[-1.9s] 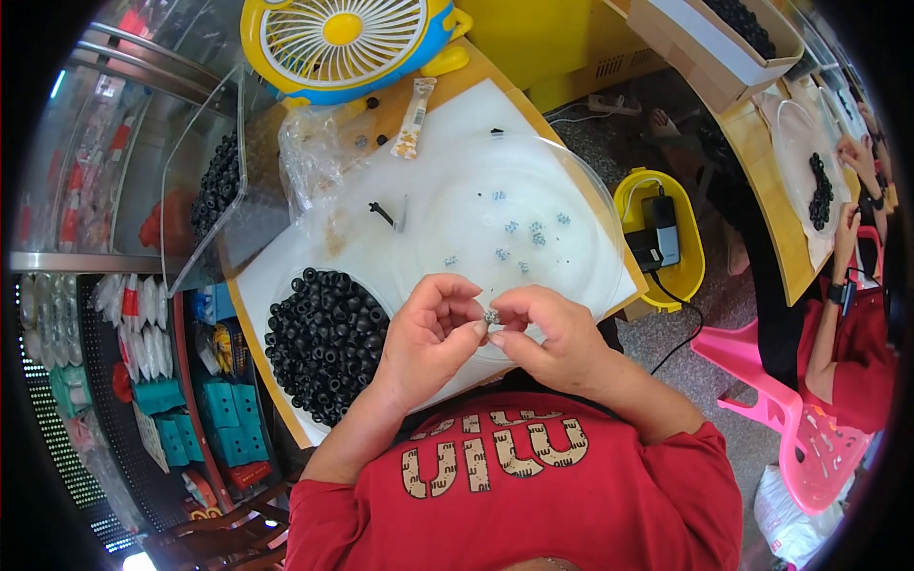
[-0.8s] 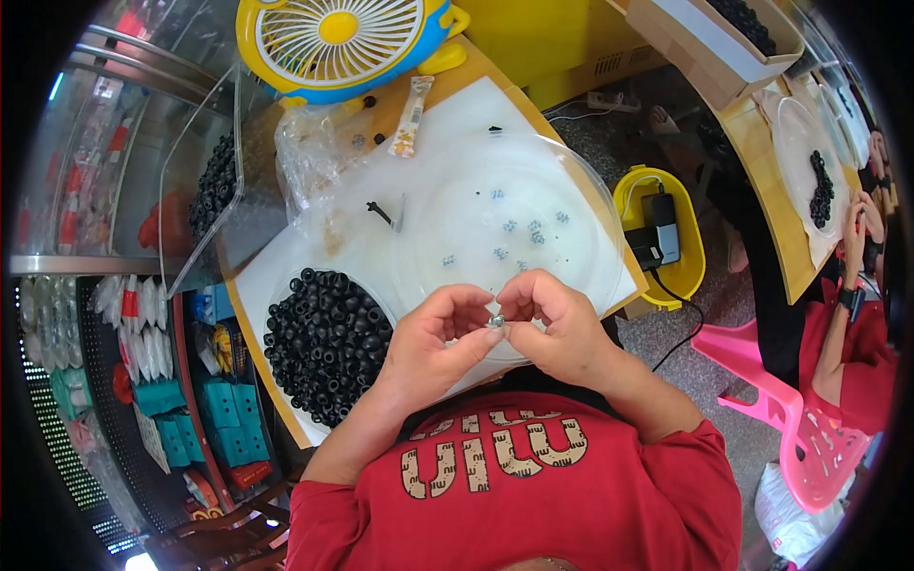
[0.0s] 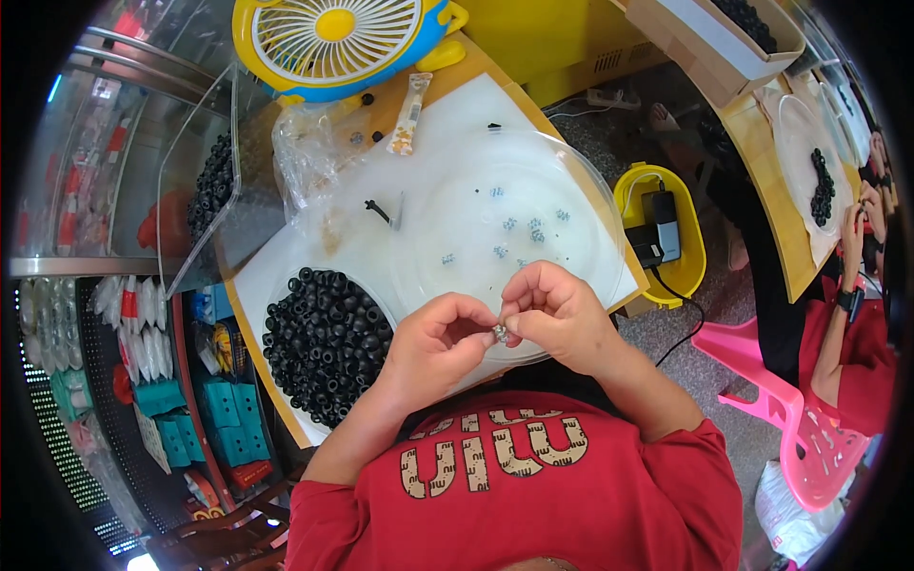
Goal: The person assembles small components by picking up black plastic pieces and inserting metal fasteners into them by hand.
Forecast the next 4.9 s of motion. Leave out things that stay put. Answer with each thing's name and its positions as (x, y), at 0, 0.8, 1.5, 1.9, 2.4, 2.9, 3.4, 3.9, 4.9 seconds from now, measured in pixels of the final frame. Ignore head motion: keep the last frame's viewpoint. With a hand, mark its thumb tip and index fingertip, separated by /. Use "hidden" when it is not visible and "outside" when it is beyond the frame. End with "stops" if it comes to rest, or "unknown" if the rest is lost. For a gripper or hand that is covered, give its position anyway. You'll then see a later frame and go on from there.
small tangled metal springs: (500, 331) (494, 314) (494, 320) (490, 319) (494, 325) (484, 319) (476, 319) (485, 328) (493, 325)
left hand: (490, 333)/(492, 317) (491, 323)/(489, 302) (486, 326)/(485, 312) (485, 324)/(483, 311) (486, 328)/(484, 305) (481, 330)/(478, 309) (475, 321)/(476, 307) (480, 323)/(480, 308) (493, 331)/(486, 310)
right hand: (518, 315)/(507, 294) (514, 315)/(507, 299) (514, 314)/(507, 303) stops

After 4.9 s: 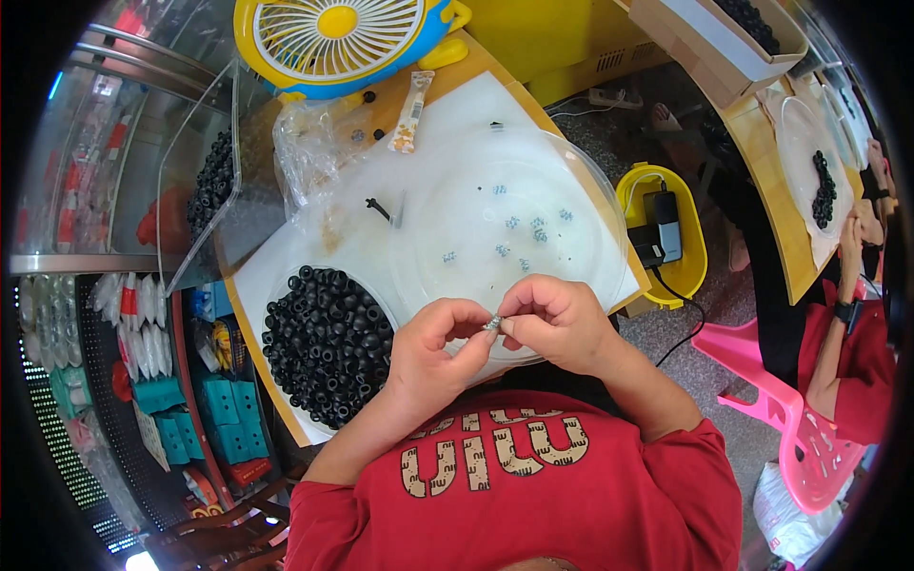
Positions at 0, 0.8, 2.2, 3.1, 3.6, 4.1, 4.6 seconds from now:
left hand: (494, 330)/(487, 309) (478, 320)/(480, 301) (487, 333)/(483, 321) (478, 326)/(471, 313) (478, 328)/(466, 309) (486, 332)/(476, 297) (482, 333)/(470, 295)
right hand: (516, 318)/(508, 308) (533, 323)/(529, 313) (520, 331)/(517, 323) (508, 321)/(502, 321) stops

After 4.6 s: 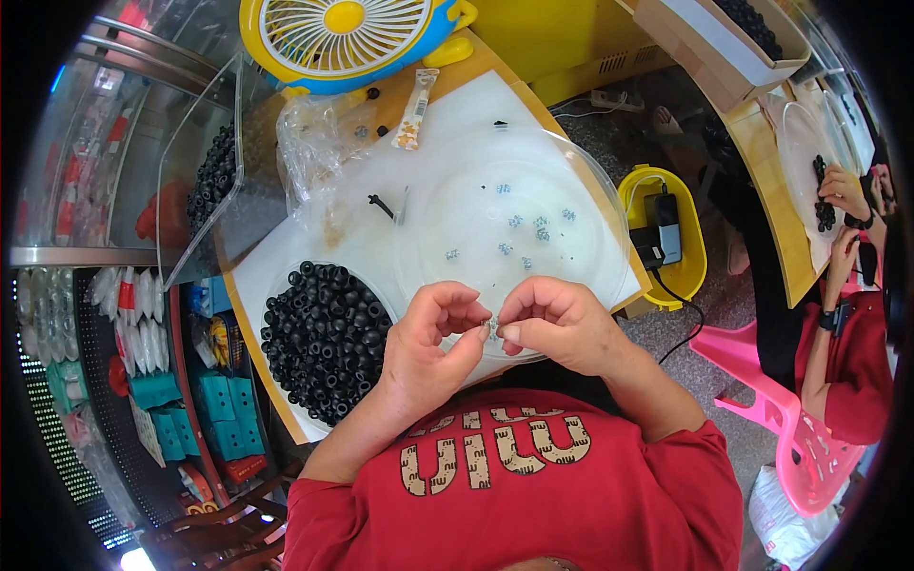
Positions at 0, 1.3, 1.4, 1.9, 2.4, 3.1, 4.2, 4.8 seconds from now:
left hand: (484, 330)/(473, 292) (485, 332)/(492, 318) (483, 329)/(489, 318) (479, 328)/(484, 319) (480, 324)/(485, 317) (479, 330)/(478, 323) (479, 334)/(480, 325) (484, 336)/(488, 329)
right hand: (516, 323)/(509, 315) (522, 329)/(517, 321) (522, 326)/(517, 315) (518, 325)/(511, 315) (514, 323)/(505, 332) (513, 323)/(504, 336) (513, 328)/(512, 330) (505, 337)/(512, 323)

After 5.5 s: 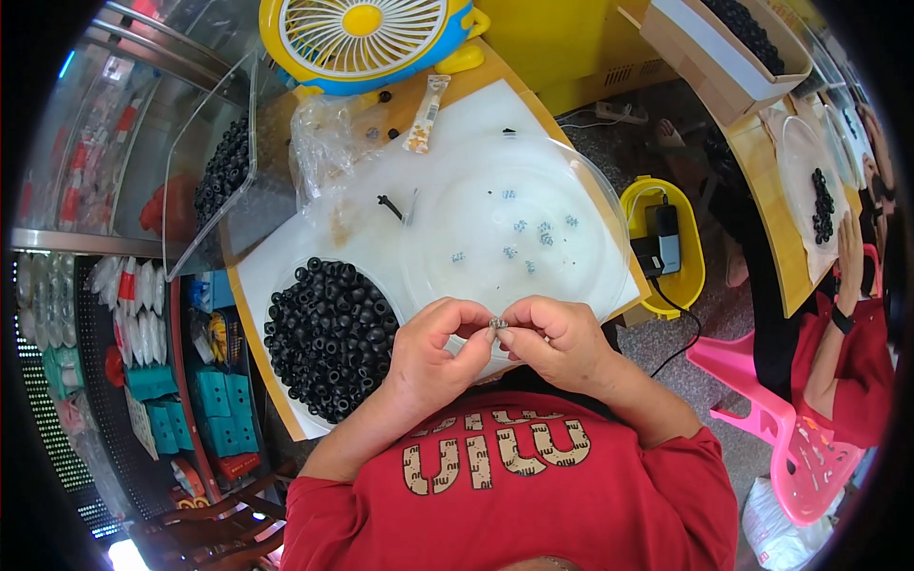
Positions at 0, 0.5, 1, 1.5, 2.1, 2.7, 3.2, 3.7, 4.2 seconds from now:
small tangled metal springs: hidden hidden (534, 305) (534, 305) (534, 305) (534, 305) (533, 300) (531, 295) (510, 303)
left hand: (490, 327)/(486, 317) (467, 307)/(468, 294) (489, 315)/(490, 300) (496, 332)/(491, 304) (497, 324)/(488, 296) (489, 312)/(493, 293) (529, 313)/(530, 298) (530, 298)/(518, 285) (505, 303)/(507, 291)
right hand: (512, 329)/(508, 324) (548, 298)/(538, 284) (557, 295)/(547, 283) (518, 335)/(515, 327) (521, 333)/(520, 326) (593, 283)/(590, 274) (593, 284)/(593, 276) (556, 295)/(551, 284) (532, 305)/(525, 297)

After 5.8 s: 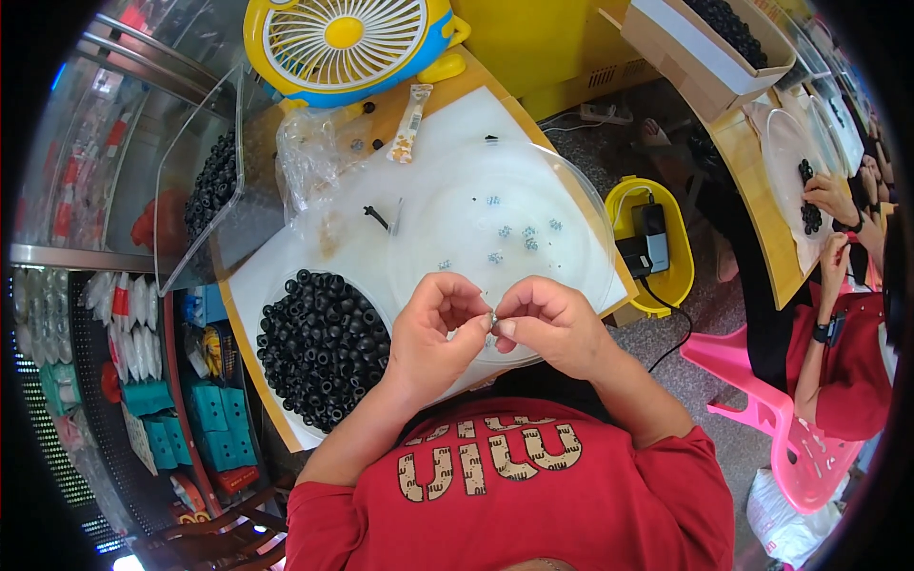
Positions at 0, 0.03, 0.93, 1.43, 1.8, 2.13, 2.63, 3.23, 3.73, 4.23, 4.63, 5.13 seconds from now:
small tangled metal springs: (493, 318) (492, 319) (492, 314) (494, 321) (488, 322) (492, 333) (493, 337) (482, 338) (486, 328) (492, 327) (490, 326) (483, 323)
left hand: (488, 314)/(475, 287) (488, 315)/(475, 287) (489, 320)/(472, 272) (487, 329)/(479, 286) (480, 328)/(472, 292) (479, 335)/(475, 306) (484, 341)/(473, 317) (480, 333)/(465, 300) (481, 324)/(476, 300) (481, 328)/(486, 316) (489, 337)/(488, 316) (478, 329)/(470, 301)
right hand: (512, 321)/(507, 318) (512, 323)/(507, 319) (512, 317)/(506, 309) (511, 319)/(505, 312) (510, 327)/(503, 311) (508, 315)/(495, 319) (511, 323)/(503, 315) (497, 340)/(495, 331) (508, 329)/(501, 323) (508, 327)/(501, 320) (504, 322)/(498, 323) (502, 320)/(496, 321)

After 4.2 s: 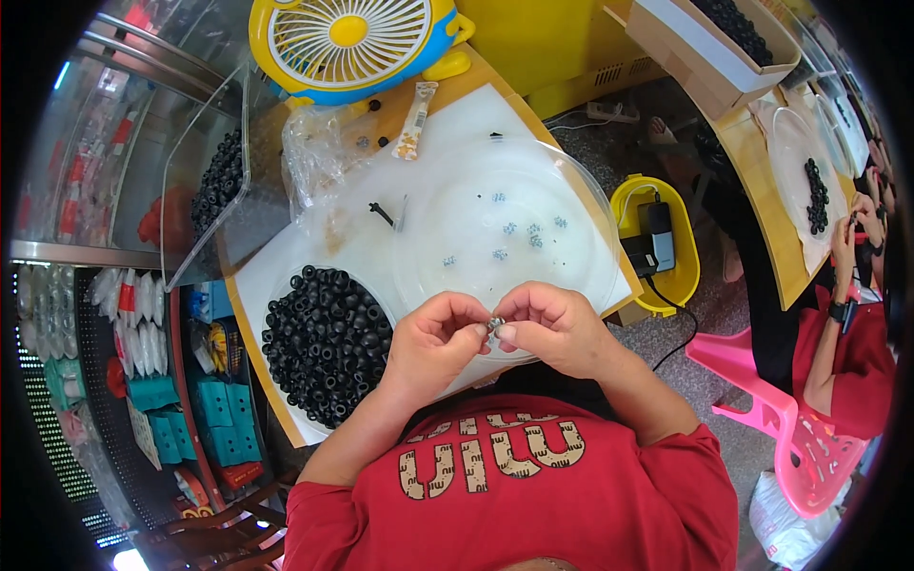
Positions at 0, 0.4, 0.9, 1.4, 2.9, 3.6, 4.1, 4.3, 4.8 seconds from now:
left hand: (484, 325)/(489, 313) (491, 334)/(491, 313) (481, 326)/(473, 298) (484, 322)/(484, 306) (483, 328)/(472, 305) (484, 333)/(474, 298) stops

